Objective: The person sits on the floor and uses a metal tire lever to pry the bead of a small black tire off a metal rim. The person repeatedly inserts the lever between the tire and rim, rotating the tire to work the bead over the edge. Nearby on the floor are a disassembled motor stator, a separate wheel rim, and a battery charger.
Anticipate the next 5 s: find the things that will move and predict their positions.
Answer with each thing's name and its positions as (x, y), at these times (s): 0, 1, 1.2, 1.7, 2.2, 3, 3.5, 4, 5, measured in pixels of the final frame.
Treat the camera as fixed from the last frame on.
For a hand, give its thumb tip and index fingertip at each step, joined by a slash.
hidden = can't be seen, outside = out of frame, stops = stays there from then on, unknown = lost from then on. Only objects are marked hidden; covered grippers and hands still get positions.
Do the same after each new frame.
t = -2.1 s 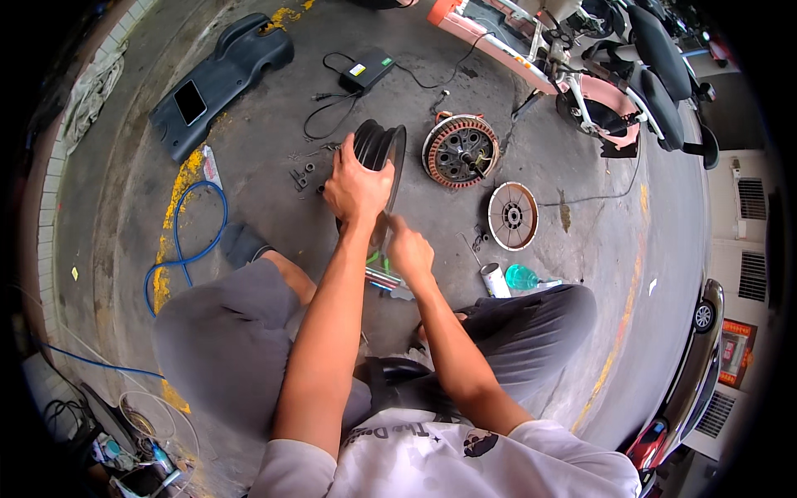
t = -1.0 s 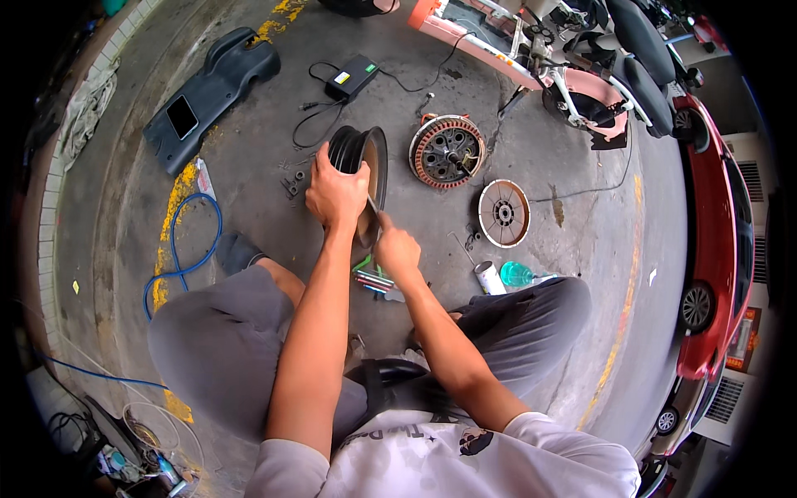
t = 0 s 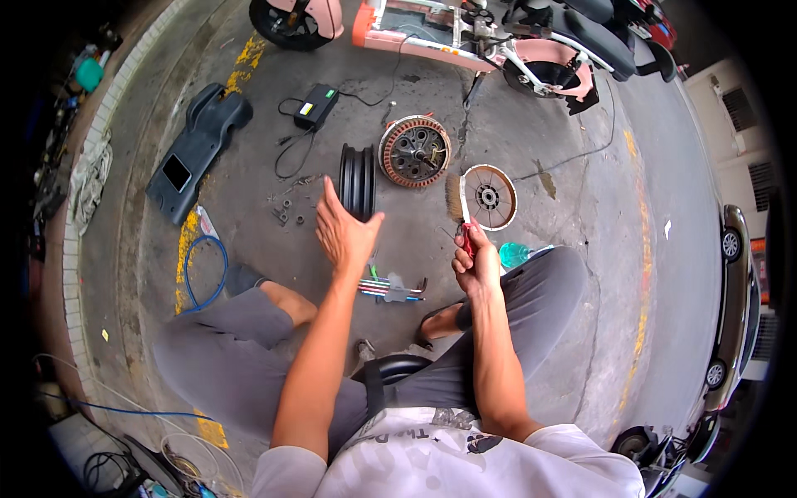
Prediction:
black metal wheel rim: (357, 184) (335, 209) (335, 206) (346, 199) (338, 202) (333, 196) (326, 199) (324, 198) (332, 191)
wire brush with red handle: (464, 214) (394, 236) (359, 260) (364, 244) (358, 245) (356, 234) (352, 248) (356, 258) (362, 233)
left hand: (377, 214)/(324, 178) (332, 205)/(293, 192) (333, 201)/(296, 190) (350, 201)/(313, 181) (341, 200)/(303, 186) (336, 197)/(300, 185) (329, 195)/(295, 186) (322, 193)/(289, 185) (333, 190)/(300, 178)
right hand: (472, 228)/(466, 215) (406, 252)/(398, 246) (375, 265)/(371, 256) (372, 258)/(366, 251) (371, 253)/(366, 246) (366, 246)/(364, 238) (363, 256)/(361, 247) (368, 263)/(364, 256) (368, 240)/(367, 234)

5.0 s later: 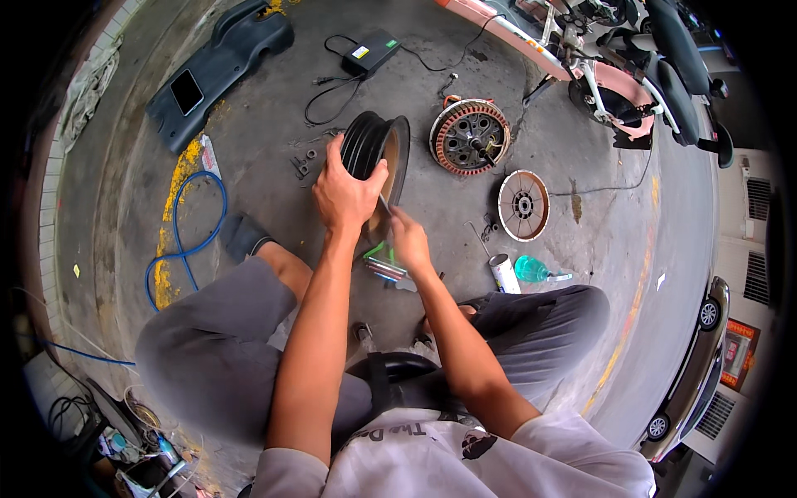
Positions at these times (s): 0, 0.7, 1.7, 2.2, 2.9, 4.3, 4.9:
wire brush with red handle: (389, 210) (387, 234) (378, 215) (374, 239) (394, 185) (379, 232) (382, 207)
right hand: (395, 220)/(393, 211) (395, 238)/(395, 225) (389, 230)/(388, 218) (385, 258)/(385, 242) (405, 208)/(403, 197) (393, 242)/(389, 229) (389, 224)/(388, 213)

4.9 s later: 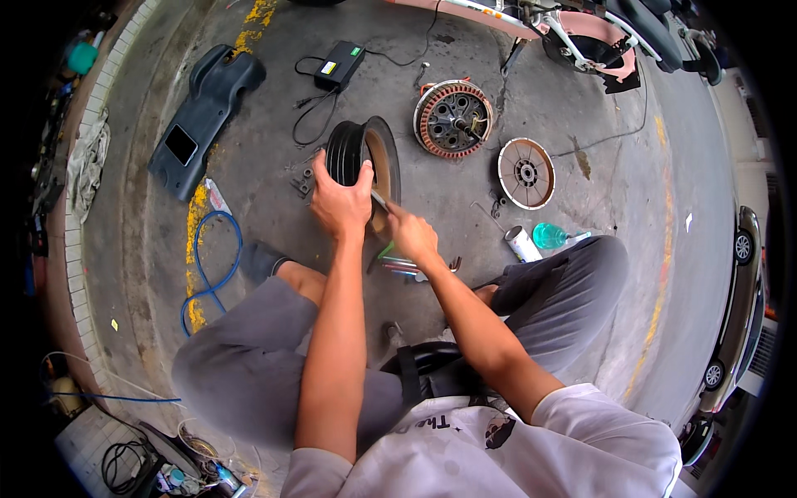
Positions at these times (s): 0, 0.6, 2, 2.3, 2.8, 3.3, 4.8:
black metal wheel rim: (366, 169) (355, 171) (370, 180) (370, 177) (368, 181) (375, 182) (365, 199)
wire brush with red handle: (385, 207) (390, 229) (437, 198) (424, 221) (406, 225) (395, 212) (452, 209)
left hand: (366, 162)/(322, 153) (354, 160)/(313, 156) (365, 200)/(316, 188) (358, 173)/(317, 154) (360, 202)/(340, 173) (371, 207)/(355, 174) (349, 207)/(321, 182)
right hand: (395, 221)/(393, 211) (404, 238)/(401, 226) (448, 218)/(443, 207) (434, 241)/(431, 233) (423, 249)/(418, 231) (415, 229)/(409, 223) (461, 232)/(460, 213)

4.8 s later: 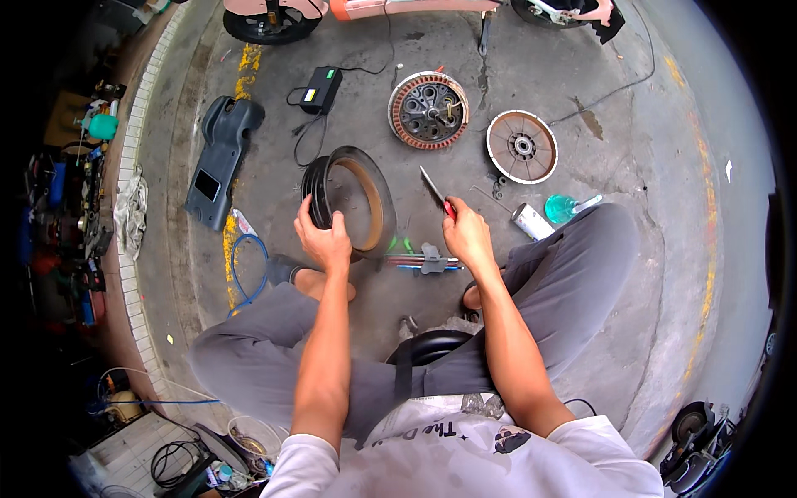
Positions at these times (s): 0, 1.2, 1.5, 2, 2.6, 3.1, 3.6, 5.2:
black metal wheel rim: (350, 202) (355, 189) (354, 185) (350, 190) (350, 189) (350, 189) (342, 197) (346, 191)
wire brush with red handle: (440, 197) (371, 217) (377, 231) (374, 224) (381, 229) (378, 225) (381, 249) (382, 224)
left hand: (336, 211)/(308, 194) (343, 178)/(318, 166) (345, 174)/(322, 165) (339, 183)/(319, 175) (344, 175)/(322, 168) (339, 173)/(318, 166) (328, 181)/(307, 177) (333, 175)/(307, 170)
right hand: (450, 218)/(450, 199) (392, 246)/(390, 229) (391, 253)/(389, 239) (392, 251)/(390, 234) (398, 255)/(391, 233) (395, 249)/(391, 229) (405, 269)/(395, 246) (405, 245)/(396, 224)

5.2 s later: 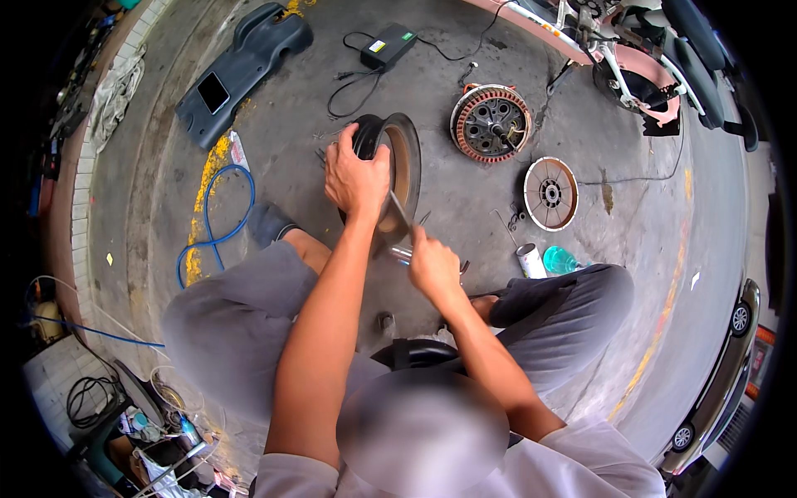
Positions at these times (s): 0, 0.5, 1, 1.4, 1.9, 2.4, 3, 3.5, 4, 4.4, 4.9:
black metal wheel rim: (387, 169) (386, 169) (380, 161) (389, 149) (400, 153) (405, 150) (404, 151) (401, 153) stops
wire brush with red handle: (403, 215) (401, 208) (405, 222) (403, 209) (416, 193) (417, 166) (422, 170) (436, 149) (413, 185) (407, 192) (412, 221)
left hand: (381, 146)/(353, 127) (377, 145)/(363, 132) (372, 135)/(358, 121) (394, 105)/(385, 94) (425, 97)/(421, 87) (421, 96)/(419, 88) (418, 100)/(411, 90) (426, 110)/(422, 99) (409, 114)/(405, 102) (416, 122)/(412, 108) (433, 138)/(430, 122)
right hand: (421, 246)/(416, 220) (413, 242)/(409, 215) (424, 263)/(416, 232) (421, 251)/(412, 218) (425, 228)/(422, 199) (427, 189)/(424, 169) (432, 207)/(431, 178) (439, 188)/(437, 164) (423, 206)/(422, 194) (419, 218)/(416, 205) (413, 235)/(411, 222)

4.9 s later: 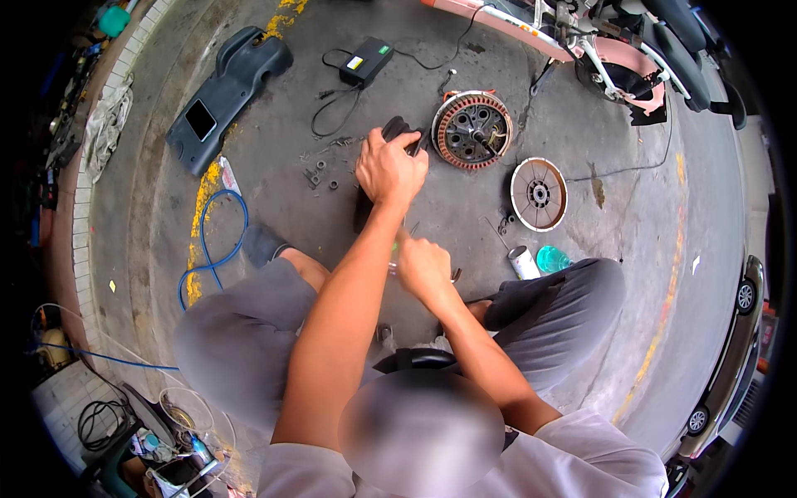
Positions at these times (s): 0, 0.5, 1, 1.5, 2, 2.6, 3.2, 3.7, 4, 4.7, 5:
black metal wheel rim: (387, 174) (390, 179) (374, 174) (386, 173) (374, 177) (376, 175) (416, 175) (383, 176) (377, 171) (377, 209) (393, 203)
wire brush with red handle: (403, 234) (395, 212) (384, 233) (402, 208) (399, 215) (449, 230) (464, 217) (476, 197) (429, 210) (435, 223) (406, 249)
left hand: (418, 152)/(414, 135) (395, 157)/(393, 140) (370, 152)/(366, 135) (394, 147)/(390, 130) (376, 145)/(371, 130) (379, 136)/(374, 123) (401, 211)/(373, 179) (377, 169)/(334, 155) (373, 173)/(331, 162) (376, 196)/(332, 176) (392, 195)/(388, 160)
right hand: (405, 248)/(403, 235) (400, 237)/(398, 220) (402, 265)/(396, 237) (417, 232)/(411, 209) (416, 252)/(409, 222) (455, 253)/(456, 232) (464, 238)/(470, 219) (464, 237)/(478, 213) (437, 245)/(443, 223) (448, 234)/(439, 232) (421, 256)/(417, 244)

